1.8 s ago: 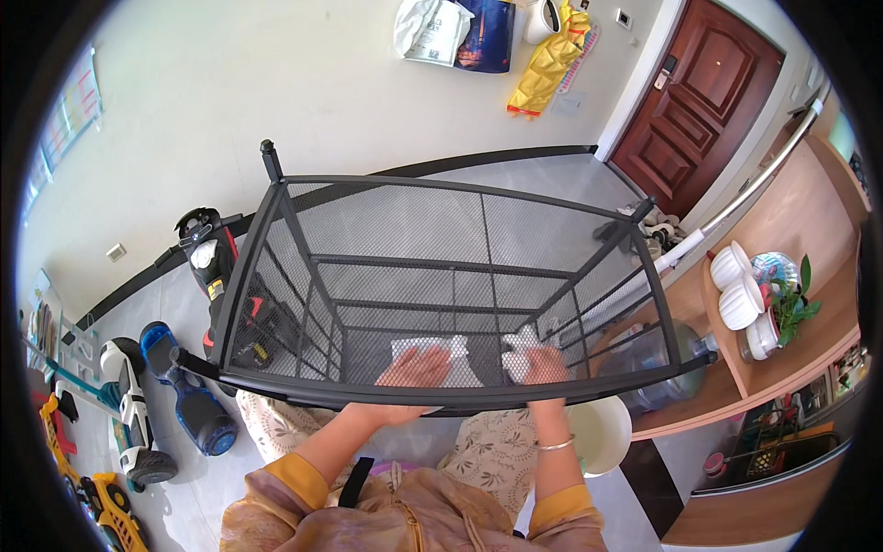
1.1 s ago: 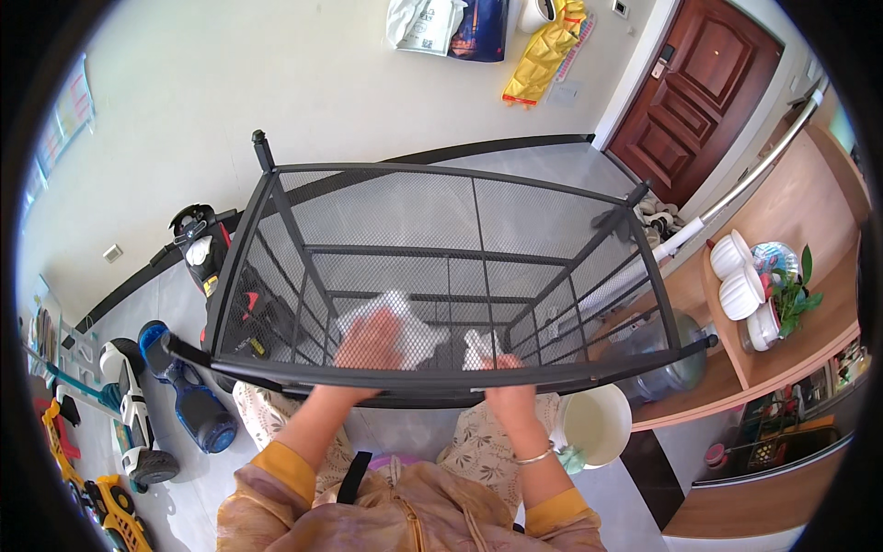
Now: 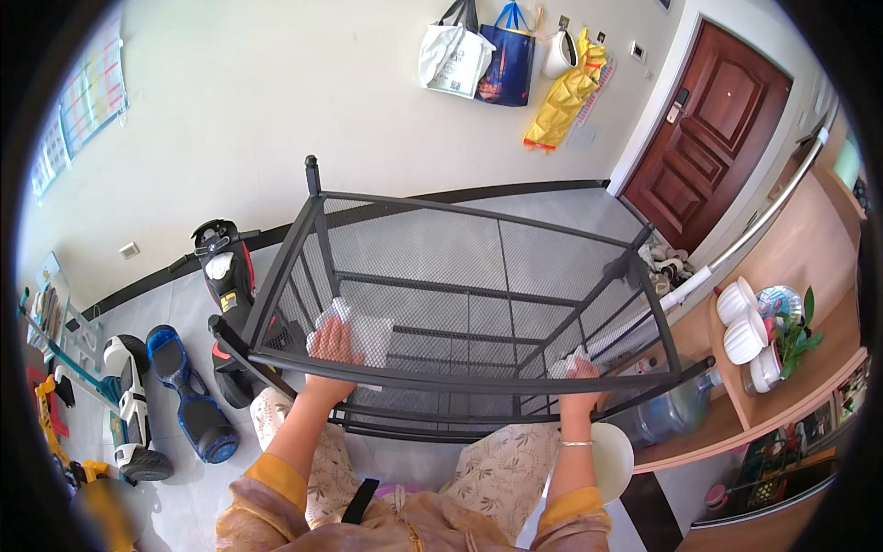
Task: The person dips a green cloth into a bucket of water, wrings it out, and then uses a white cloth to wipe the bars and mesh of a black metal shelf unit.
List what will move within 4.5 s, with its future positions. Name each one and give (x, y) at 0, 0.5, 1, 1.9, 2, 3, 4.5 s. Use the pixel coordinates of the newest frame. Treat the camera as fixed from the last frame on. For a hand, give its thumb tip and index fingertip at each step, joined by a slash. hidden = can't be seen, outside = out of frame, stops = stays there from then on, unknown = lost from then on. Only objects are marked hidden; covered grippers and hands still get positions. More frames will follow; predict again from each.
white wiping cloth, larger sheet: (353, 341) (444, 372) (396, 363) (407, 310) (395, 310) (340, 389) (431, 406)
white wiping cloth, small and crumpled: (568, 366) (481, 360) (560, 324) (500, 323) (506, 323) (561, 398) (483, 406)
left hand: (360, 358)/(343, 324) (451, 401)/(456, 366) (405, 387)/(394, 351) (415, 318)/(401, 291) (404, 319)/(388, 292) (356, 398)/(337, 371) (423, 425)/(429, 400)
right hand: (567, 369)/(572, 361) (478, 377)/(477, 371) (556, 332)/(558, 328) (505, 327)/(508, 328) (512, 328)/(514, 327) (566, 407)/(566, 399) (505, 419)/(504, 405)

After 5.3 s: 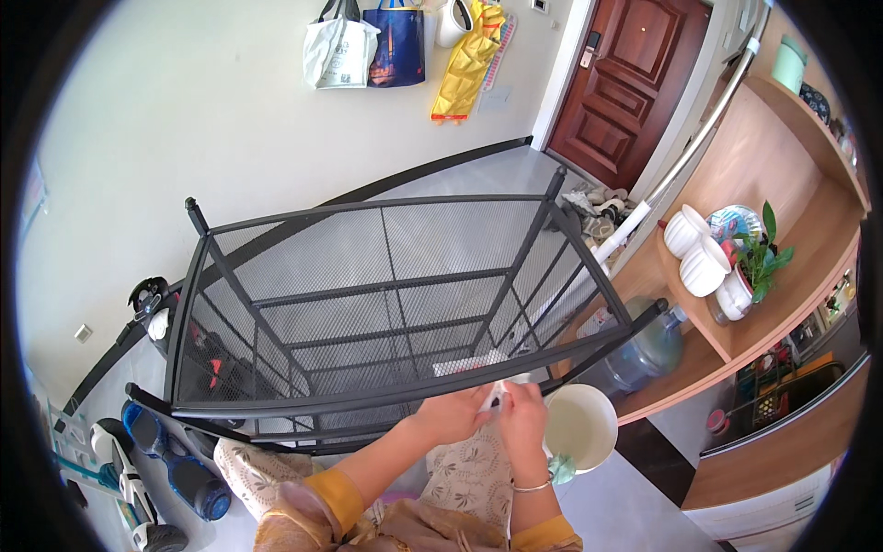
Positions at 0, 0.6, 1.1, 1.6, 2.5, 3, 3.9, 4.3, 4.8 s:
white wiping cloth, larger sheet: (466, 373) (499, 345) (493, 369) (466, 320) (356, 306) (269, 331) (298, 405) (293, 417) (382, 383)
white wiping cloth, small and crumpled: (508, 386) (532, 336) (505, 308) (503, 286) (412, 287) (297, 335) (352, 372) (397, 352) (386, 332)
left hand: (488, 417)/(487, 378) (526, 378)/(530, 349) (524, 410)/(526, 378) (497, 353)/(491, 322) (344, 315)/(340, 301) (295, 351)/(273, 335) (307, 435)/(298, 407) (293, 451)/(287, 419) (384, 419)/(376, 384)
right hand: (507, 395)/(506, 385) (529, 345)/(534, 339) (509, 310)/(509, 305) (497, 290)/(493, 283) (409, 300)/(403, 290) (296, 342)/(287, 335) (361, 381)/(358, 376) (399, 347)/(403, 346) (391, 330)/(399, 322)

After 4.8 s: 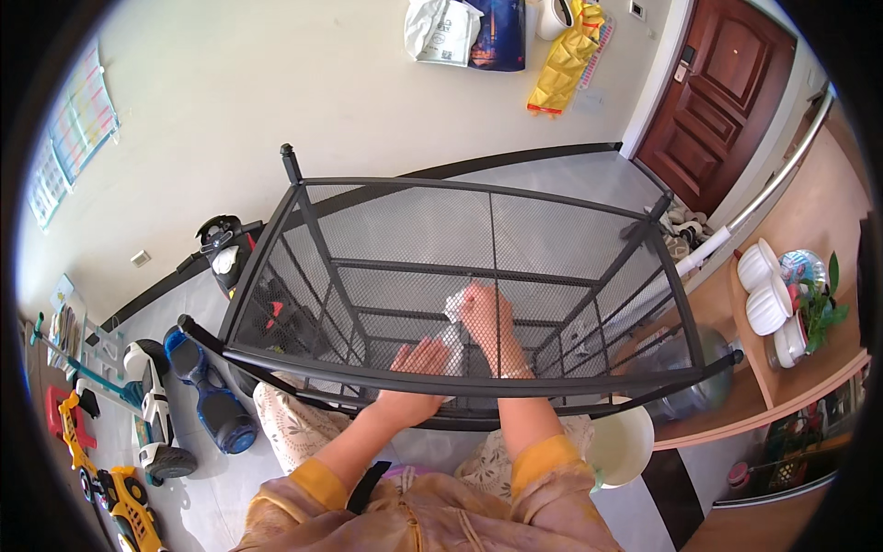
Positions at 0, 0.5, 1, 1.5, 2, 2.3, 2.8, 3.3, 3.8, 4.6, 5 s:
white wiping cloth, larger sheet: (446, 353) (454, 414) (411, 386) (414, 349) (505, 457) (495, 410) (490, 405) (485, 401) (477, 386) (490, 378) (496, 395)
white wiping cloth, small and crumpled: (458, 305) (473, 380) (501, 390) (502, 380) (495, 416) (537, 415) (519, 399) (538, 403) (531, 403) (541, 382) (546, 370)
left hand: (439, 389)/(440, 354) (451, 422)/(450, 405) (401, 399)/(407, 383) (403, 356)/(407, 343) (478, 459)/(486, 452) (482, 412)/(486, 407) (483, 422)/(483, 413) (482, 426)/(492, 413) (476, 399)/(475, 393) (498, 428)/(505, 405) (506, 437)/(516, 412)
right hand: (463, 304)/(472, 298) (464, 393)/(469, 391) (511, 402)/(516, 399) (509, 386)/(513, 387) (504, 407)/(499, 408) (547, 410)/(548, 414) (499, 409)/(503, 408) (536, 409)/(542, 401) (527, 404)/(531, 401) (514, 413)/(519, 403) (537, 379)/(546, 370)

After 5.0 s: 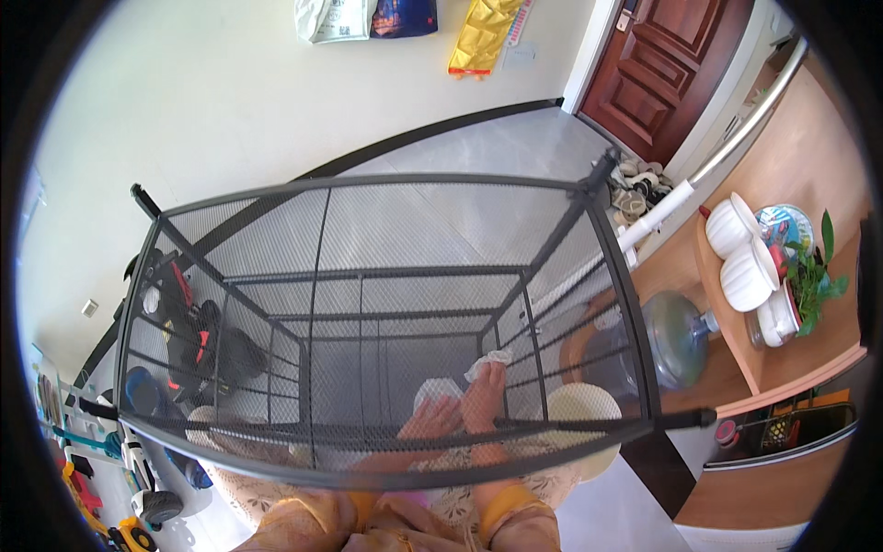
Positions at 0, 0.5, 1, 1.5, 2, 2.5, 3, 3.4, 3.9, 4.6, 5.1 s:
white wiping cloth, larger sheet: (436, 397) (431, 400) (398, 417) (360, 434) (326, 397) (297, 370) (280, 380) (292, 404) (301, 417) (316, 440) (215, 405)
white wiping cloth, small and crumpled: (488, 364) (450, 319) (416, 382) (385, 425) (365, 392) (365, 324) (290, 355) (307, 382) (315, 408) (331, 452) (236, 403)
left hand: (453, 442)/(461, 413) (449, 445)/(456, 415) (432, 441)/(430, 420) (377, 451)/(383, 436) (356, 427)/(349, 412) (319, 392)/(302, 370) (317, 394)/(299, 372) (329, 427)/(317, 401) (375, 455)/(368, 435) (320, 444)/(322, 435) (242, 437)/(231, 418)
right hand: (479, 376)/(488, 364) (438, 338)/(444, 320) (414, 393)/(416, 388) (394, 427)/(394, 420) (372, 411)/(366, 402) (364, 335)/(362, 323) (288, 356)/(285, 348) (306, 399)/(303, 391) (381, 435)/(373, 422) (343, 471)/(337, 461) (250, 432)/(235, 417)

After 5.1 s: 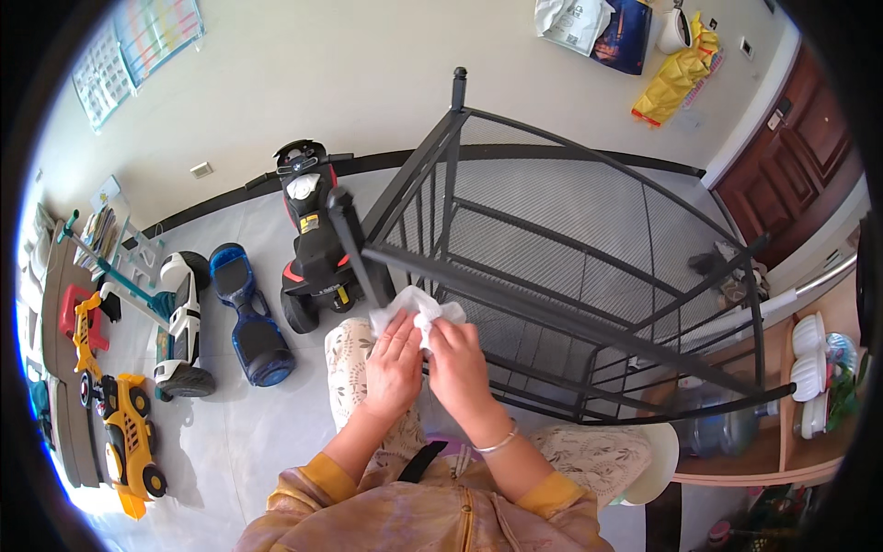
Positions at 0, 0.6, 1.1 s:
white wiping cloth, larger sheet: (402, 312) (486, 355) (580, 382)
white wiping cloth, small and crumpled: (439, 319) (527, 369) (615, 393)
left hand: (414, 354)/(419, 331) (498, 384)/(512, 372) (587, 409)/(605, 401)
right hand: (436, 351)/(432, 331) (524, 391)/(525, 377) (610, 420)/(615, 407)

